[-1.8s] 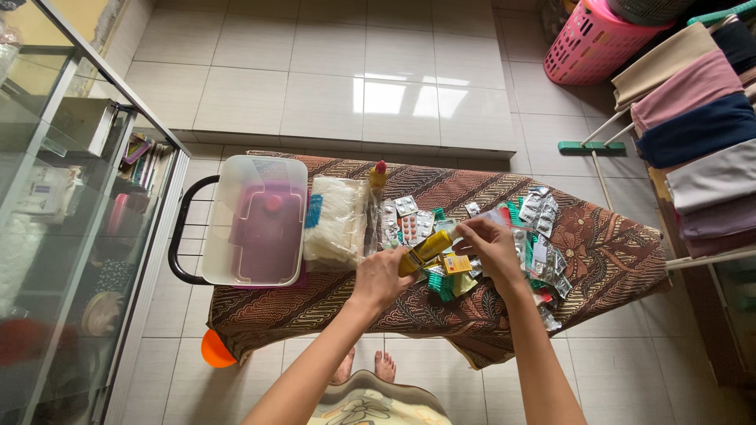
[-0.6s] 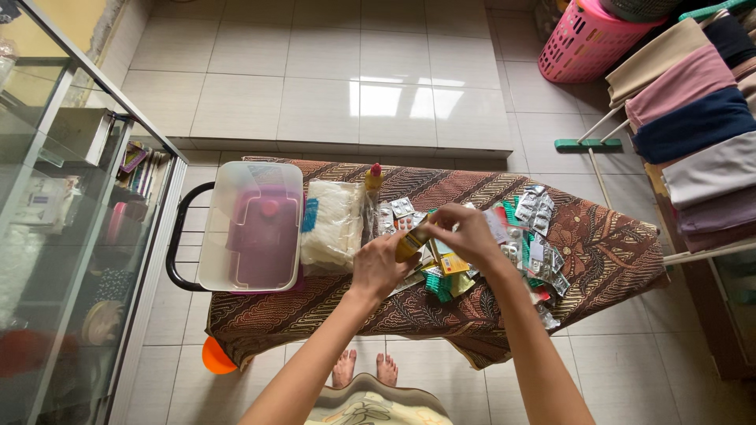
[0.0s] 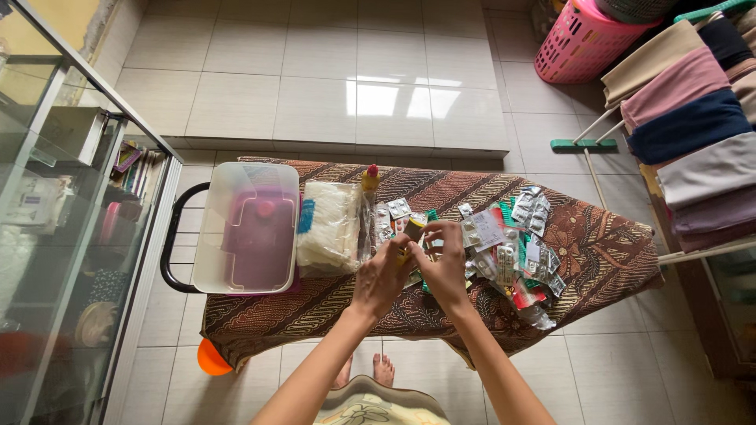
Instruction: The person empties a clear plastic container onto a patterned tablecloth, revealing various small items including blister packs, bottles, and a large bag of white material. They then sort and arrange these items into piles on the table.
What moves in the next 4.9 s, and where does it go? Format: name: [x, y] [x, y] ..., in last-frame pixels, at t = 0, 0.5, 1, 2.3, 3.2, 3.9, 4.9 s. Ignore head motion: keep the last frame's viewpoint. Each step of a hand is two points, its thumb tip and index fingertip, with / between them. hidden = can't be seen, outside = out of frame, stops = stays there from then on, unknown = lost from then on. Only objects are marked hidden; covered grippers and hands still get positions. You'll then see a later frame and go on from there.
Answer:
small yellow medicine box: [412, 231] [406, 252] [401, 259] [393, 177] stops
small blister pack of green pills: hidden hidden hidden hidden hidden [404, 254] [425, 204]
left hand: [414, 256]/[405, 238] [421, 263]/[402, 236] [415, 268]/[397, 228] [382, 238]/[380, 222] [387, 259]/[387, 257] [398, 253]/[398, 254] [401, 235]/[406, 228]
right hand: [412, 243]/[424, 232] [419, 241]/[415, 237] [405, 256]/[406, 252] [392, 186]/[387, 162] [391, 264]/[400, 248] [416, 248]/[410, 248] [433, 205]/[434, 201]

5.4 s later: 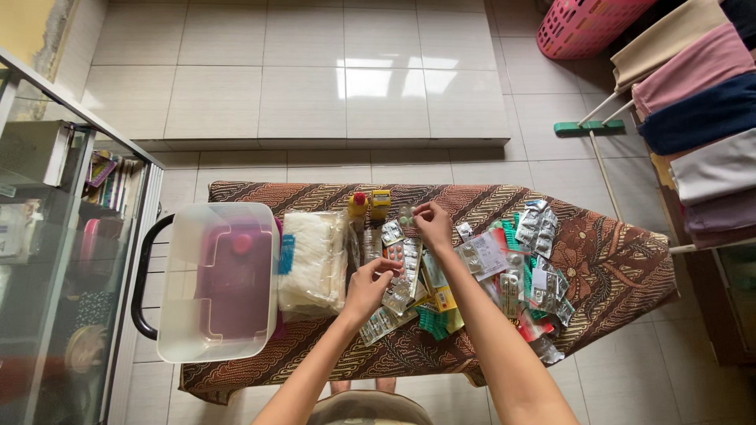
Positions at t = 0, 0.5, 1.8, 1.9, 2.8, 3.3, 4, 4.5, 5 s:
small blister pack of green pills: [406, 218] [430, 233] [392, 226] [389, 228] [428, 221] [426, 222] stops
blister pack of red pills: [396, 255] [396, 255] [396, 255] [397, 254] [415, 244] [427, 237] [442, 222] stops
white pill strip: hidden hidden hidden hidden hidden hidden hidden [414, 263] [389, 259]
left hand: [389, 272]/[399, 266] [397, 266]/[404, 261] [377, 249]/[382, 248] [379, 249]/[385, 247] [401, 270]/[393, 252] [430, 251]/[423, 226] [428, 290]/[429, 264] [422, 282]/[406, 249] [442, 295]/[417, 258]
right hand: [417, 218]/[416, 212] [440, 234]/[439, 230] [386, 233]/[406, 226] [389, 228]/[401, 226] [443, 228]/[443, 226] [426, 238]/[421, 237] [443, 218]/[447, 207] [465, 222]/[476, 208] [486, 249]/[504, 226]

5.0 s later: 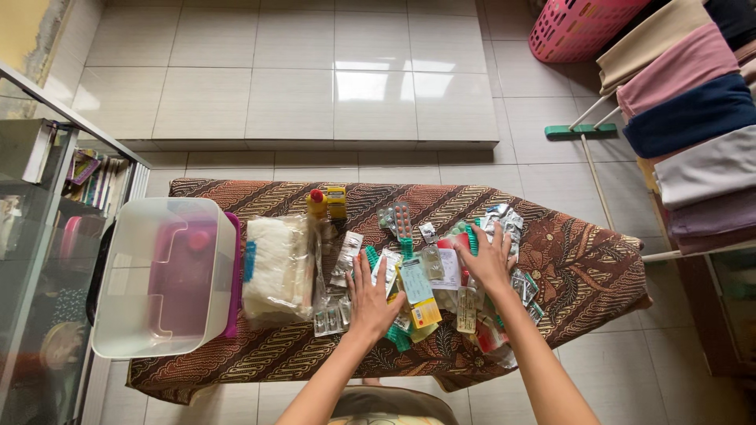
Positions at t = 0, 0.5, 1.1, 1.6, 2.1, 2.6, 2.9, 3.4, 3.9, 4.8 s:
small foil scrap: hidden hidden [339, 257] [359, 253] [369, 260] [390, 242] [440, 250] [512, 262] [573, 272] [577, 291]
left hand: [404, 293]/[381, 255] [351, 278]/[340, 256] [333, 274]/[338, 258] [362, 254]/[356, 252] [370, 262]/[367, 262] [364, 261]/[366, 258] [404, 255]/[407, 251] [500, 274]/[502, 269] [550, 299]/[562, 284] [387, 264]/[393, 263]
right hand: [453, 247]/[473, 225] [381, 255]/[379, 245] [346, 258]/[343, 257] [368, 250]/[366, 248] [379, 257]/[377, 258] [395, 238]/[393, 236] [486, 228]/[491, 220] [540, 267]/[541, 262] [555, 283]/[560, 265] [446, 245]/[442, 241]

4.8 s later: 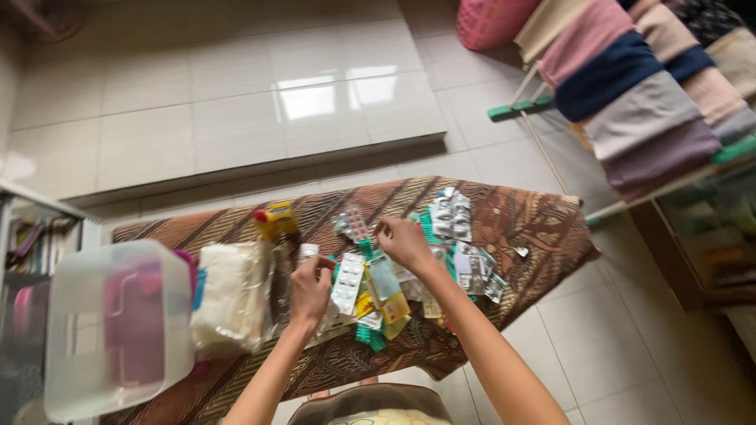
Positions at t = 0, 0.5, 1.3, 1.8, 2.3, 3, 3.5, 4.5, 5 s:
flat yellow packet with blue label: [387, 289] [366, 268] [358, 268] [352, 266] [347, 274] [375, 261] [499, 233] stops
long silver blister pack: [347, 283] [347, 283] [347, 283] [347, 283] [347, 283] [347, 283] [347, 283] [306, 291] [307, 280]
left hand: [324, 268]/[332, 265] [312, 286]/[322, 284] [348, 266]/[347, 255] [338, 260]/[342, 258] [380, 283]/[354, 250] [391, 300]/[345, 236] [388, 291]/[371, 252] [315, 311]/[303, 291] [330, 283]/[327, 276]
right hand: [379, 234]/[376, 231] [366, 282]/[372, 247] [371, 256]/[369, 245] [372, 256]/[368, 244] [360, 254]/[350, 256] [390, 253]/[384, 242] [499, 265]/[503, 238] [334, 289]/[313, 276] [340, 275]/[325, 252]

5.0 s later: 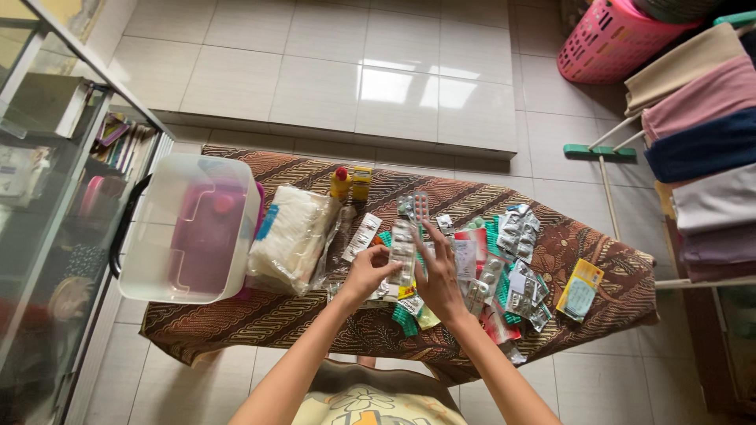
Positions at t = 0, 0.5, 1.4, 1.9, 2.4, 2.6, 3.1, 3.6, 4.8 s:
long silver blister pack: [403, 251] [448, 216] [423, 207] stops
long green pill strip: hidden hidden [391, 253] [399, 255] [409, 229] [406, 241] [393, 255] [399, 259] [398, 259]
long green pill strip: hidden [418, 252] [416, 256] [428, 242] [427, 241] [421, 240] [397, 255] [403, 260] [409, 260]
clear pill pouch with white label: [463, 259] [463, 259] [463, 259] [463, 259] [463, 259] [463, 259] [463, 259] [447, 258] [435, 253]
left hand: [400, 265]/[397, 258] [417, 268]/[409, 241] [375, 247]/[378, 234] [396, 245]/[391, 236] [405, 214]/[403, 211] [403, 203]/[407, 207] [397, 211]/[405, 224] [411, 218]/[407, 233] [395, 216]/[407, 216]
right hand: [416, 261]/[412, 234] [450, 226]/[448, 224] [409, 248]/[421, 241] [429, 226]/[434, 226] [430, 213]/[418, 214] [420, 221]/[417, 211] [467, 236]/[466, 233] [464, 268]/[476, 260] [479, 260]/[483, 255]

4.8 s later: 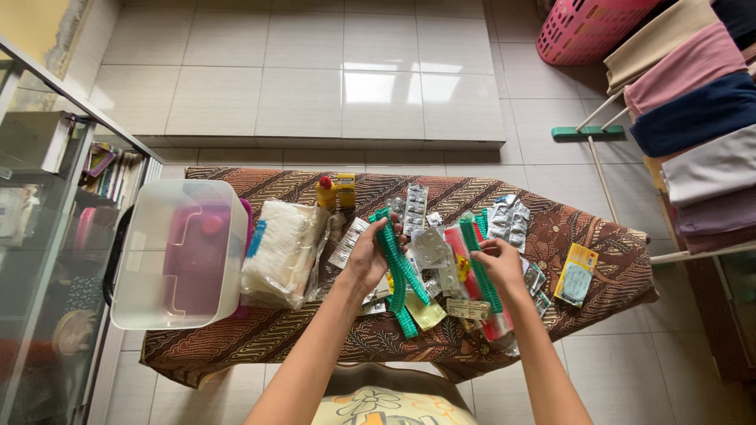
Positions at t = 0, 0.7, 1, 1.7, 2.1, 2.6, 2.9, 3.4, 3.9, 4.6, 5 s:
long green pill strip: [392, 262] [408, 284] [392, 281] [390, 281] [393, 281] [415, 283] [448, 295] [519, 258] [463, 265] [421, 250] [412, 229]
long green pill strip: [403, 262] [414, 284] [399, 279] [396, 278] [398, 278] [422, 282] [452, 296] [522, 260] [465, 266] [424, 252] [416, 231]
long green pill strip: [478, 262] [415, 280] [405, 284] [400, 283] [403, 283] [427, 290] [449, 301] [519, 262] [460, 271] [421, 256] [413, 232]
green pill strip: hidden hidden hidden [499, 225] [499, 225] [499, 225] [499, 225] [499, 225] [507, 242] [520, 265] [514, 264]
clear pouch of silver pill strips: [530, 281] [530, 281] hidden hidden hidden [536, 276] [536, 283] [549, 279] [534, 264] [494, 243] [430, 265]
left hand: [384, 220]/[396, 218] [402, 224]/[410, 227] [384, 223]/[391, 232] [385, 230]/[380, 243] [388, 231]/[385, 238] [426, 238]/[425, 238] [484, 256]/[485, 258] [529, 275]/[508, 260] [508, 247]/[501, 241] [467, 234]/[458, 236] [414, 250]/[402, 246]
right hand: [474, 254]/[477, 249] [404, 249]/[407, 245] [494, 250]/[493, 247] [500, 239]/[517, 225] [502, 258]/[529, 248] [524, 276]/[549, 271] [550, 289]/[566, 287] [528, 291]/[546, 284] [548, 291]/[553, 281] [512, 276]/[535, 269] [520, 275]/[529, 273]

